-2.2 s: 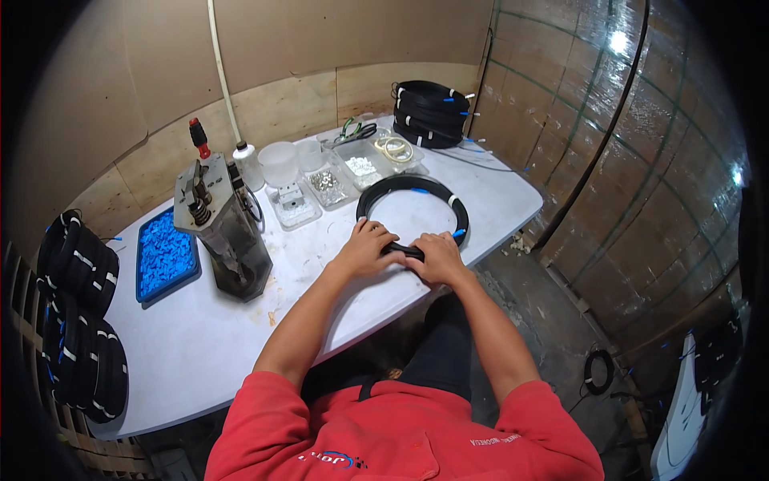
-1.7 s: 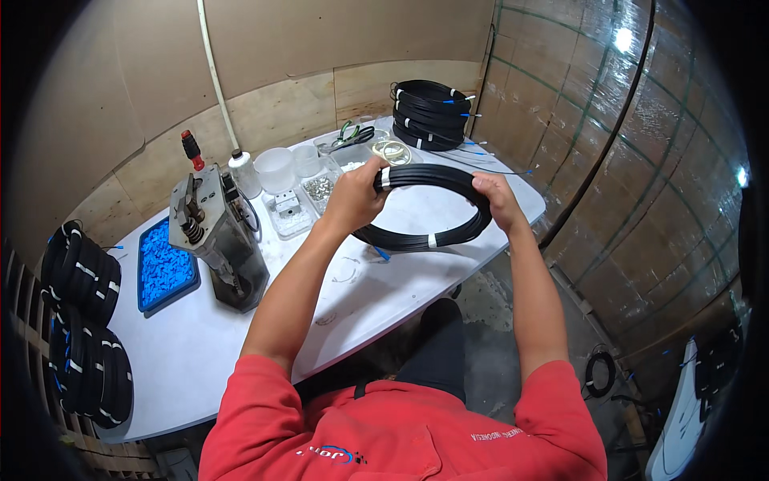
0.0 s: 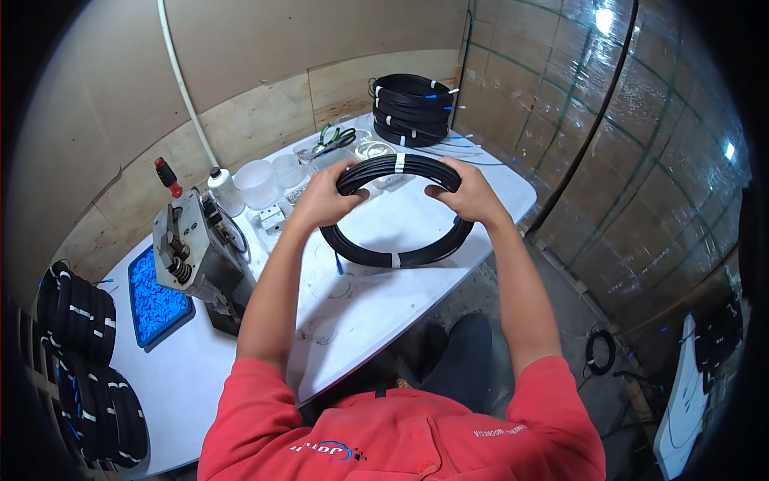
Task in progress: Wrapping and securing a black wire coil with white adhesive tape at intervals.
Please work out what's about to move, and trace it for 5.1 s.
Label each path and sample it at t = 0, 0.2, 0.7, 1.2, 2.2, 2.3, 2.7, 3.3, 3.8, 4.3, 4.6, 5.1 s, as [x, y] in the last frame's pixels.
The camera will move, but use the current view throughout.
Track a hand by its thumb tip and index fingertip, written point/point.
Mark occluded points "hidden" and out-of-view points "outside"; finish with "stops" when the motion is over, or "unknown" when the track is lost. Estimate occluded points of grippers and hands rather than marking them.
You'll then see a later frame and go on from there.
black wire coil: [398, 210] [395, 209] [388, 209] [393, 206] [387, 208] [387, 208] [386, 208] [385, 202] [385, 203] [384, 202] [382, 203] [390, 213]
left hand: [365, 192]/[356, 174] [355, 178]/[346, 162] [365, 181]/[350, 173] [358, 181]/[345, 181] [355, 174]/[351, 165] [354, 174]/[351, 164] [365, 172]/[349, 167] [363, 174]/[349, 167] [366, 166]/[353, 160] [377, 171]/[360, 163] [371, 173]/[358, 164] [360, 202]/[355, 193]
right hand: [429, 193]/[430, 173] [415, 181]/[420, 165] [411, 178]/[410, 165] [419, 172]/[415, 155] [399, 181]/[406, 169] [399, 181]/[405, 169] [402, 177]/[406, 164] [401, 165]/[398, 154] [395, 170]/[395, 151] [405, 171]/[395, 155] [403, 170]/[390, 153] [388, 171]/[384, 167]

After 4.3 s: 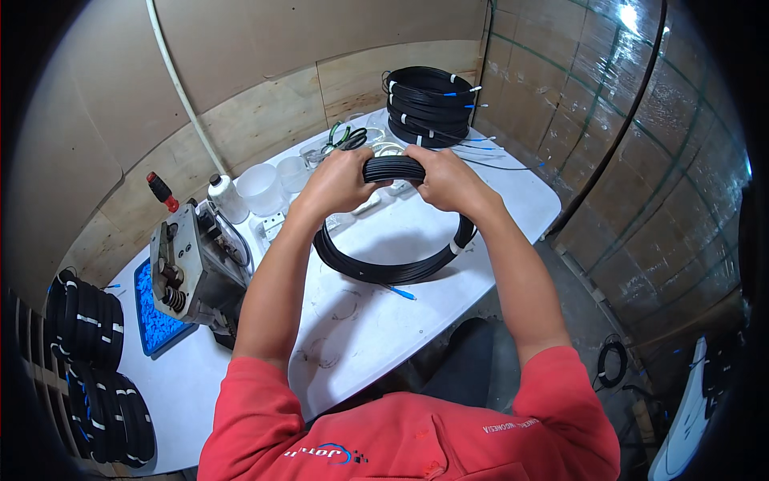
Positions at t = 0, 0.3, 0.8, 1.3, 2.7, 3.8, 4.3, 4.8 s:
black wire coil: [394, 219] [392, 219] [399, 236] [396, 237] [401, 235] [404, 236] [403, 235] [408, 241]
white adhesive tape roll: [389, 149] [389, 149] [392, 161] [390, 143] [411, 135] [404, 149] [402, 148] [411, 161]
left hand: [387, 184]/[369, 173] [381, 186]/[366, 175] [366, 222]/[360, 212] [360, 226]/[354, 213] [376, 221]/[381, 155] [381, 217]/[392, 171] [378, 210]/[391, 169] [385, 220]/[405, 182]
right hand: [419, 184]/[409, 165] [417, 183]/[403, 163] [402, 177]/[398, 171] [394, 148]/[393, 149] [402, 171]/[396, 153] [403, 180]/[395, 163] [401, 177]/[392, 160] [408, 181]/[412, 173]

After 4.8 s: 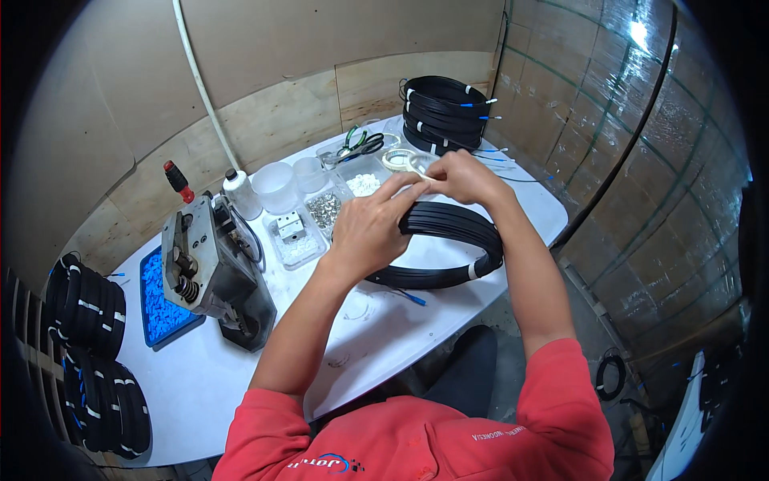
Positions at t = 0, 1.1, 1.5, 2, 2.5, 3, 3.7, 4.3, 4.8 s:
black wire coil: [424, 244] [410, 232] [407, 229] [409, 229] [410, 228] [406, 229] [406, 228] [411, 234] [412, 237]
white adhesive tape roll: [428, 167] [435, 172] [461, 145] [440, 151] [440, 173] [417, 239] [407, 236] [435, 159] [411, 166]
left hand: [403, 223]/[425, 187] [388, 203]/[396, 176] [419, 200]/[392, 176] [404, 196]/[399, 172] [403, 193]/[410, 164] [398, 192]/[395, 172] [410, 197]/[396, 177] [414, 206]/[400, 185] [416, 211]/[401, 188]
right hand: [424, 187]/[428, 179] [440, 167]/[437, 163] [450, 113]/[459, 118] [432, 120]/[442, 130] [437, 143]/[438, 151] [415, 223]/[416, 207] [398, 226]/[407, 204] [430, 146]/[425, 157] [406, 174]/[397, 168]

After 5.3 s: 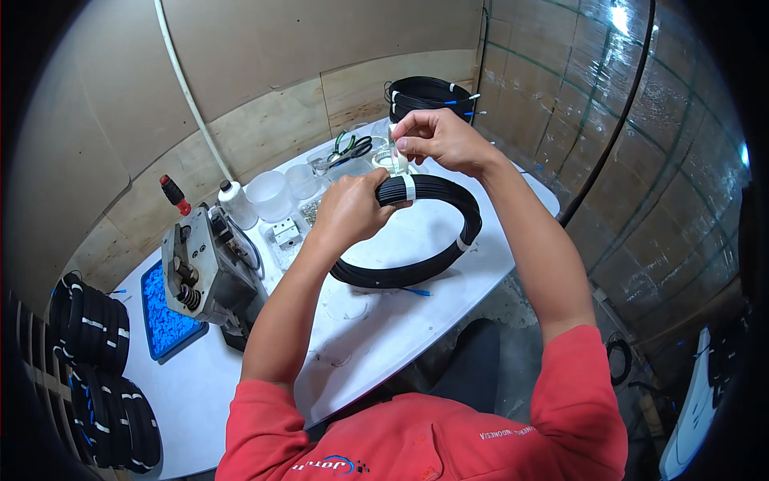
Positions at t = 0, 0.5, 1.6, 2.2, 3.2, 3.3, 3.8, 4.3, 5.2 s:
white adhesive tape roll: [394, 148] [403, 143] [391, 130] [402, 122] [393, 125] [397, 118] [414, 229] [419, 241] [416, 247]
left hand: [404, 203]/[381, 192] [397, 200]/[379, 187] [410, 177]/[381, 206] [398, 173]/[384, 172] [420, 198]/[395, 167] [417, 194]/[388, 168] [398, 196]/[392, 164] [403, 198]/[398, 167] [411, 196]/[393, 173]
right hand: [395, 144]/[394, 142] [412, 169]/[415, 144] [384, 137]/[382, 133] [398, 124]/[395, 122] [392, 120]/[392, 116] [399, 122]/[403, 115] [409, 260]/[423, 217] [408, 211]/[409, 210] [412, 202]/[408, 216]

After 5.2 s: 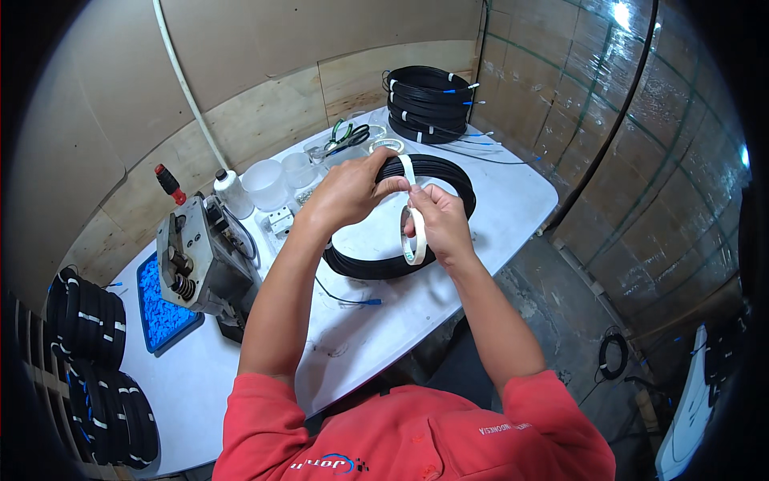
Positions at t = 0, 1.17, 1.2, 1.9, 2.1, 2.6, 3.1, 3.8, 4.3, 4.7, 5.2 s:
white adhesive tape roll: [413, 234] [420, 204] [424, 202] [439, 171] [446, 122] [397, 149] stops
left hand: [409, 183]/[390, 160] [389, 178]/[373, 159] [387, 179]/[372, 160] [396, 180]/[368, 169] [397, 192]/[368, 181] [372, 235]/[366, 214] [362, 212]/[362, 196] [383, 192]/[372, 185] [387, 188]/[381, 179] [363, 205]/[353, 188] [377, 185]/[368, 154]
right hand: [410, 189]/[406, 204] [414, 213]/[422, 203] [418, 210]/[427, 200] [426, 210]/[440, 157] [433, 159]/[442, 132] [409, 170]/[402, 163] [410, 153]/[406, 151] [424, 206]/[430, 191] [428, 194]/[436, 181] [442, 186]/[450, 182] [426, 179]/[422, 164]

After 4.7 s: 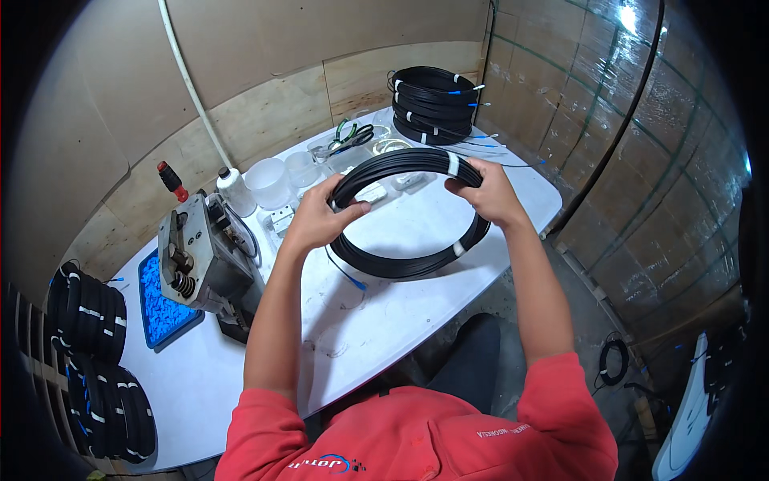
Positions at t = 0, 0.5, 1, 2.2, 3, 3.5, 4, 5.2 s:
black wire coil: [408, 213] [390, 216] [401, 213] [388, 215] [396, 213] [403, 214] [411, 213] [388, 213]
left hand: [365, 206]/[356, 189] [380, 186]/[371, 155] [372, 192]/[366, 189] [380, 190]/[371, 174] [368, 196]/[358, 181] [361, 207]/[360, 185] [362, 195]/[355, 176] [383, 180]/[375, 166]
right hand: [445, 188]/[453, 185] [429, 181]/[426, 166] [433, 184]/[437, 169] [433, 196]/[438, 185] [432, 180]/[428, 159] [429, 179]/[433, 166] [440, 180]/[444, 169] [412, 183]/[405, 163]

